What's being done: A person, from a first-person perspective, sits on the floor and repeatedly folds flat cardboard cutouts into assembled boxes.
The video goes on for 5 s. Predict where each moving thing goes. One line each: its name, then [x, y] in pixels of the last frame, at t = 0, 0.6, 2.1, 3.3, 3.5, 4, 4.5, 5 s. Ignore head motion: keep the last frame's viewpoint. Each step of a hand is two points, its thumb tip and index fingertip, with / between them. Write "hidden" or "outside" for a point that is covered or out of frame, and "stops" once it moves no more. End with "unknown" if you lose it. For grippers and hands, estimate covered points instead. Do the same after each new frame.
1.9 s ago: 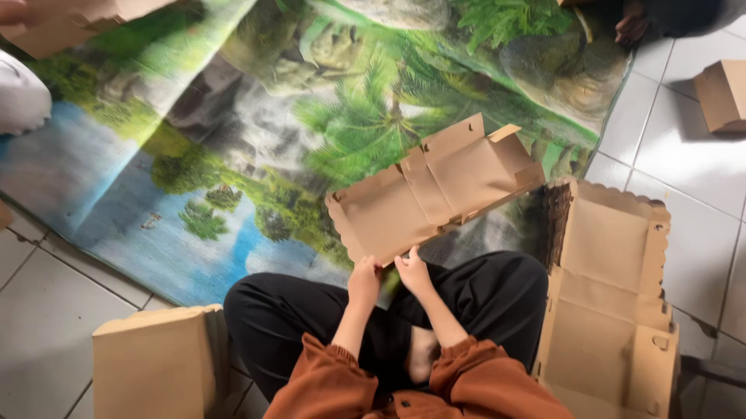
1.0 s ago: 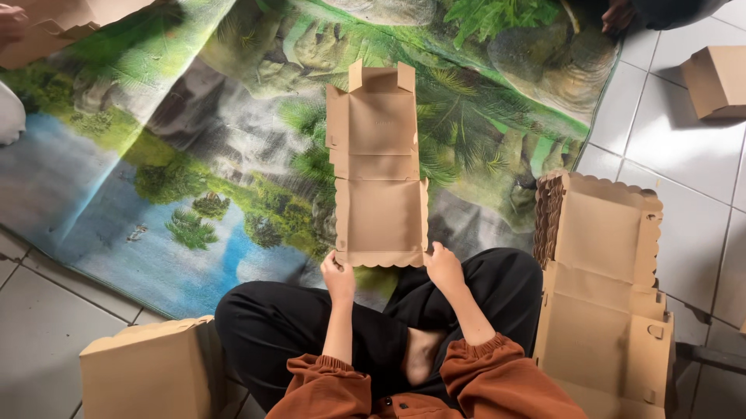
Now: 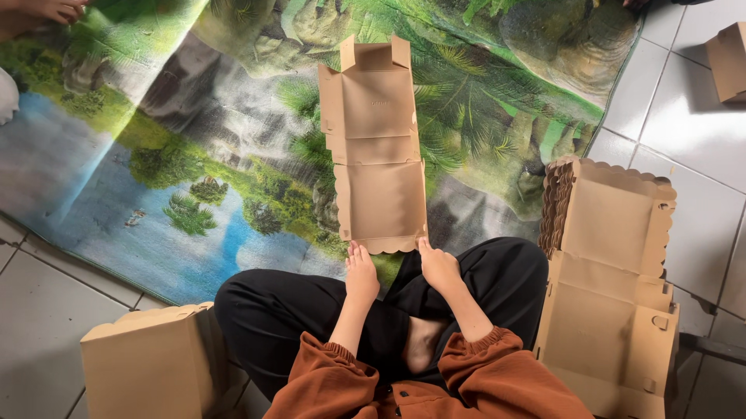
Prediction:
brown cardboard box cutout: [375, 151] [378, 151] [370, 158] [369, 160] [368, 160] [368, 160] [362, 166] [357, 180]
left hand: [368, 277]/[360, 246] [366, 275]/[360, 249] [373, 248]/[366, 249] [381, 241]/[373, 244] [381, 240]/[374, 243] [380, 241]/[372, 245] [392, 248]/[379, 251] [414, 275]/[417, 261]
right hand: [430, 263]/[424, 241] [425, 258]/[419, 240] [433, 233]/[431, 230] [403, 269]/[384, 245] [410, 266]/[388, 243] [438, 250]/[419, 229] [399, 250]/[413, 252] [418, 244]/[437, 223]

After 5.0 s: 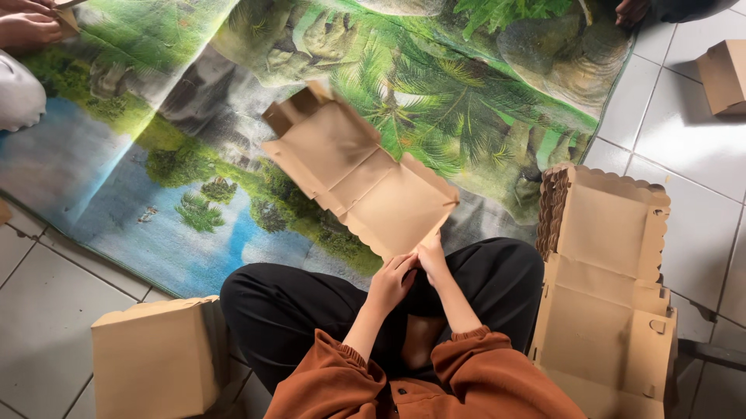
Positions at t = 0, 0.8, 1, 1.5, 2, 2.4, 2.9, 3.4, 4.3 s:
brown cardboard box cutout: [360, 180] [353, 205] stops
left hand: [415, 272]/[418, 258] [367, 250]/[372, 233] [364, 250]/[366, 232] [369, 250]/[371, 226] [372, 248]/[376, 248] [374, 250]/[385, 233] [399, 247]/[403, 222] [409, 247]/[405, 223] [408, 242]/[404, 220]
right hand: [419, 243]/[438, 223] [410, 260]/[399, 261] [407, 258]/[391, 243] [402, 248]/[393, 236] [458, 233]/[439, 217] [439, 222]/[436, 221] [436, 216]/[443, 212] [422, 231]/[408, 215] [442, 225]/[440, 207]

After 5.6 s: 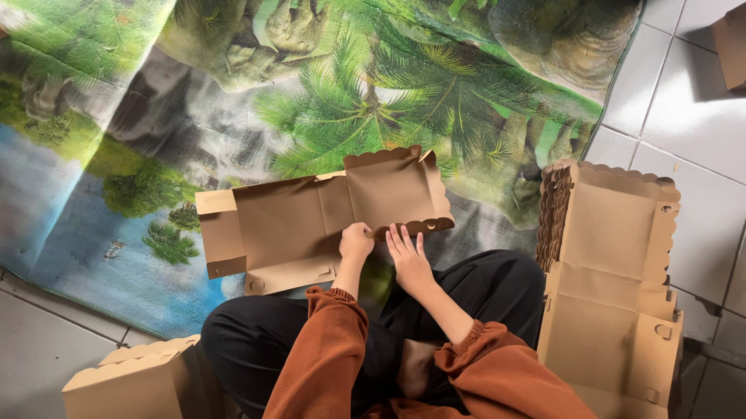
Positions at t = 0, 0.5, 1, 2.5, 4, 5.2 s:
brown cardboard box cutout: [333, 213] [333, 213] [334, 213] [386, 215] [401, 200] [405, 192]
left hand: [374, 238]/[372, 237] [377, 239]/[373, 235] [378, 239]/[372, 234] [374, 280]/[369, 260] [359, 274]/[367, 258] [338, 269]/[335, 263]
right hand: [408, 265]/[388, 232] [425, 263]/[398, 236] [449, 249]/[429, 225] [414, 272]/[411, 279] [409, 251]/[407, 222] [380, 271]/[352, 244]

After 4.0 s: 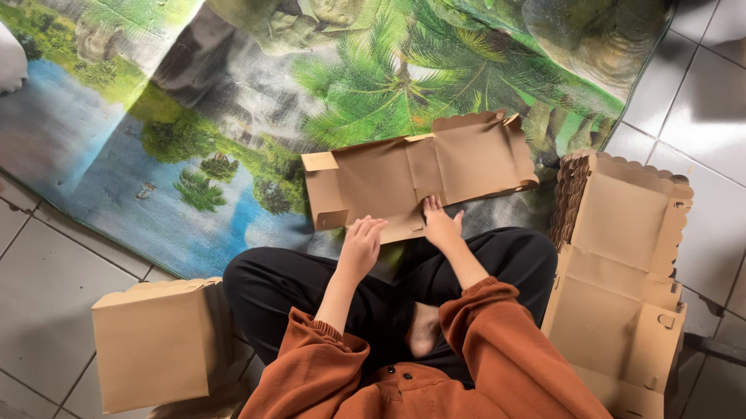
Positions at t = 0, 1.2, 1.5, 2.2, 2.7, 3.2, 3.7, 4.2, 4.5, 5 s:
brown cardboard box cutout: [424, 173] [428, 167] [430, 167] [427, 167] [427, 170] [425, 171] [427, 167] [391, 169] [390, 165] [388, 157]
left hand: [378, 238]/[387, 223] [356, 235]/[353, 229] [360, 243]/[367, 221] [357, 245]/[364, 221] [353, 247]/[365, 221] [360, 237]/[351, 222] [409, 241]/[407, 240] [385, 241]/[388, 233] [358, 230]/[340, 222] [344, 227]/[340, 223]
right hand: [425, 226]/[426, 199] [396, 241]/[372, 212] [394, 245]/[370, 219] [421, 232]/[398, 207] [431, 231]/[408, 208] [418, 254]/[402, 239] [424, 220]/[434, 209] [455, 223]/[454, 211] [415, 272]/[403, 264] [399, 276]/[391, 268]

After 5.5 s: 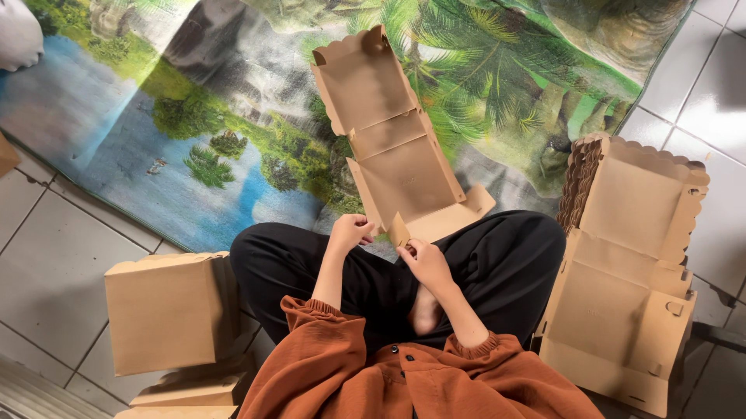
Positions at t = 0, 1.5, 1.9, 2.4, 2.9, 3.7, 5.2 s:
right hand: [397, 249]/[405, 251] [393, 221]/[390, 212] [392, 221]/[390, 214] [384, 224]/[380, 216] [384, 222]/[382, 218] [389, 221]/[387, 215] [382, 225]/[387, 216]

